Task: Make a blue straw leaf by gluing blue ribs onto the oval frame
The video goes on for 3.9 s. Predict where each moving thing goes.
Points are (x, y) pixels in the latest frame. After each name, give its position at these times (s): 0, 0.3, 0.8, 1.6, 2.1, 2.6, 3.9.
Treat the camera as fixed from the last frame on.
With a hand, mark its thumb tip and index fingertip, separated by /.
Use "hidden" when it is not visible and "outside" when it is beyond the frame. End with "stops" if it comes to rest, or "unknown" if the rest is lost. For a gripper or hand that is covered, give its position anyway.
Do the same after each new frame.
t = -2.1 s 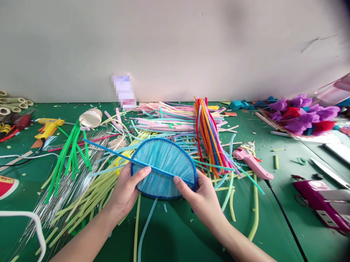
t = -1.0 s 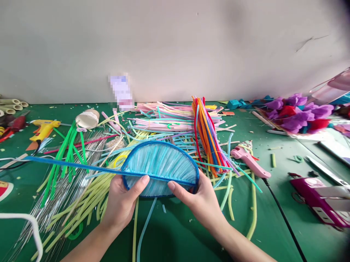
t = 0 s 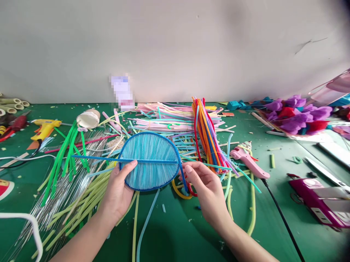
blue oval straw leaf with stem: (150, 162) (149, 161) (156, 170) (161, 176) (161, 177) (162, 179) (159, 183)
pink hot glue gun: (248, 161) (248, 161) (248, 161) (248, 161) (250, 154) (208, 164) (180, 171)
left hand: (137, 158)/(134, 150) (136, 157)/(132, 148) (145, 166)/(141, 156) (149, 169)/(149, 161) (148, 168)/(150, 160) (151, 171)/(154, 160) (152, 174)/(156, 163)
right hand: (186, 166)/(182, 169) (181, 169)/(181, 173) (197, 158)/(190, 158) (233, 136)/(233, 135) (251, 158)/(258, 158) (187, 171)/(182, 164) (175, 180)/(170, 172)

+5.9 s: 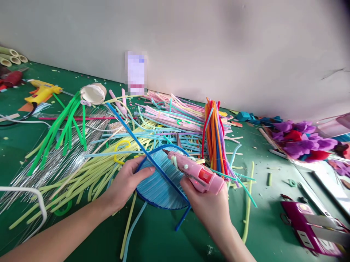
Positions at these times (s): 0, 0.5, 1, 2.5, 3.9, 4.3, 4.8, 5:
blue oval straw leaf with stem: (162, 178) (162, 178) (163, 178) (163, 173) (160, 168) (159, 166) (158, 164) (157, 163)
pink hot glue gun: (195, 172) (197, 171) (200, 170) (206, 170) stops
left hand: (156, 167)/(160, 155) (156, 166)/(160, 156) (156, 166)/(160, 155) (153, 164)/(155, 154) (149, 158)/(150, 149) (147, 157)/(147, 147) (147, 156)/(146, 145) (146, 155)/(145, 144)
right hand: (185, 176)/(181, 172) (189, 176)/(184, 169) (192, 173)/(186, 167) (199, 174)/(193, 167) (202, 173)/(197, 165) (201, 172)/(198, 168) (202, 172)/(198, 168) (201, 172)/(198, 171)

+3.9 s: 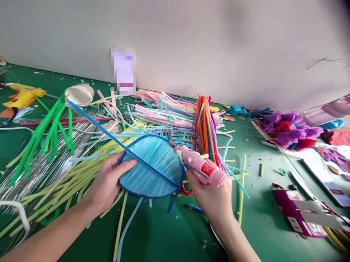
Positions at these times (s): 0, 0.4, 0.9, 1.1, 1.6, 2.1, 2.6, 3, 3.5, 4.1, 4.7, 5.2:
blue oval straw leaf with stem: (151, 167) (150, 166) (149, 164) (148, 162) (146, 160) (144, 158) (143, 157) (141, 155) (139, 152) (136, 150) (133, 147) (133, 146)
pink hot glue gun: (199, 165) (199, 166) (199, 166) (199, 166) (200, 166) (200, 166) (199, 166) (199, 166) (197, 167) (196, 168) (199, 165) (199, 173)
left hand: (138, 158)/(140, 148) (137, 157)/(137, 146) (136, 156)/(136, 144) (134, 155)/(135, 144) (133, 153)/(132, 142) (131, 151)/(131, 142) (131, 152)/(130, 140) (128, 148)/(127, 137) (126, 146)/(124, 136) (123, 143)/(122, 135) (119, 142)/(116, 130) (118, 142)/(117, 133)
right hand: (193, 169)/(189, 162) (193, 168)/(189, 164) (193, 168)/(190, 164) (192, 168)/(190, 167) (193, 168)/(190, 167) (193, 168)/(190, 166) (192, 168)/(191, 167) (192, 169)/(190, 166) (193, 169)/(189, 165) (192, 170)/(192, 174) (188, 168)/(192, 168) (191, 172)/(201, 176)

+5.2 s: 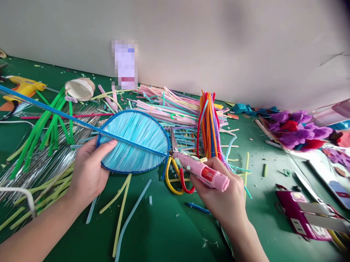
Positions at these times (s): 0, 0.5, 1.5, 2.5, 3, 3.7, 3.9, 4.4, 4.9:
blue oval straw leaf with stem: (134, 142) (135, 142) (136, 144) (148, 167) (150, 170) (150, 168) (151, 170) (148, 179) (149, 182)
pink hot glue gun: (201, 171) (199, 170) (201, 168) (243, 140) (241, 140) (237, 141) stops
long blue straw rib: hidden hidden hidden hidden hidden (253, 130) (341, 105) (209, 147) (200, 147)
left hand: (119, 138)/(117, 128) (119, 138)/(118, 128) (122, 142)/(121, 131) (138, 151)/(140, 143) (138, 151)/(142, 146) (139, 149)/(144, 143) (139, 150)/(146, 143) (141, 153)/(145, 149) (142, 157)/(146, 152)
right hand: (194, 170)/(203, 175) (194, 170)/(203, 176) (196, 169)/(207, 175) (242, 144)/(246, 139) (213, 127)/(215, 133) (240, 96)/(244, 107) (288, 77)/(279, 96) (219, 150)/(211, 148) (211, 150)/(204, 148)

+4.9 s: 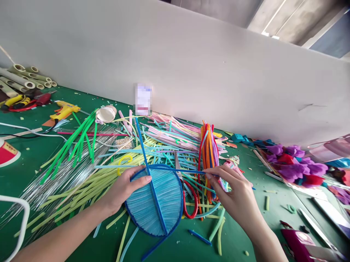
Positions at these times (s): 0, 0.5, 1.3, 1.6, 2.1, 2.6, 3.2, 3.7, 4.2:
long blue straw rib: (201, 172) (201, 164) (198, 175) (195, 178) (194, 170) (193, 169) (190, 172) (191, 176) (192, 176)
left hand: (151, 176)/(153, 172) (152, 174)/(152, 172) (149, 168)/(147, 177) unknown
right hand: (210, 175)/(203, 173) (212, 166)/(197, 163) (198, 176)/(187, 165) (179, 176)/(166, 166) (180, 168)/(165, 167) (178, 168)/(164, 166) (178, 170)/(161, 168) (175, 174)/(160, 170) (172, 173)/(158, 171)

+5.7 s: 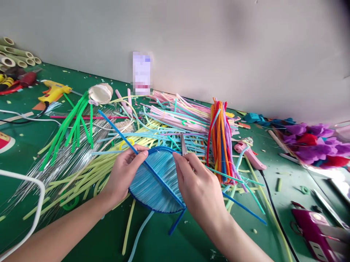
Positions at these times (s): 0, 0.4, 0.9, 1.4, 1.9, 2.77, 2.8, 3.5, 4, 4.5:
blue oval straw leaf with stem: (157, 180) (157, 181) (158, 177) (157, 176) (158, 176) (161, 178) (161, 178) (159, 174) stops
long blue straw rib: (209, 186) (210, 189) (212, 184) (194, 188) (201, 182) (205, 179) (205, 179) (201, 175) (200, 174) (199, 170)
left hand: (149, 151)/(149, 153) (152, 153)/(153, 151) (151, 150)/(151, 145) (147, 148)/(151, 143) (151, 150)/(150, 143) (148, 150)/(151, 144) (149, 151)/(151, 145) (151, 151)/(148, 144) stops
right hand: (182, 166)/(174, 154) (183, 168)/(173, 154) (194, 173)/(184, 158) (181, 180)/(171, 163) (188, 176)/(178, 159) (197, 172)/(184, 159) (197, 172)/(184, 159) (193, 172)/(183, 160) (196, 175)/(182, 158) (197, 174)/(184, 159)

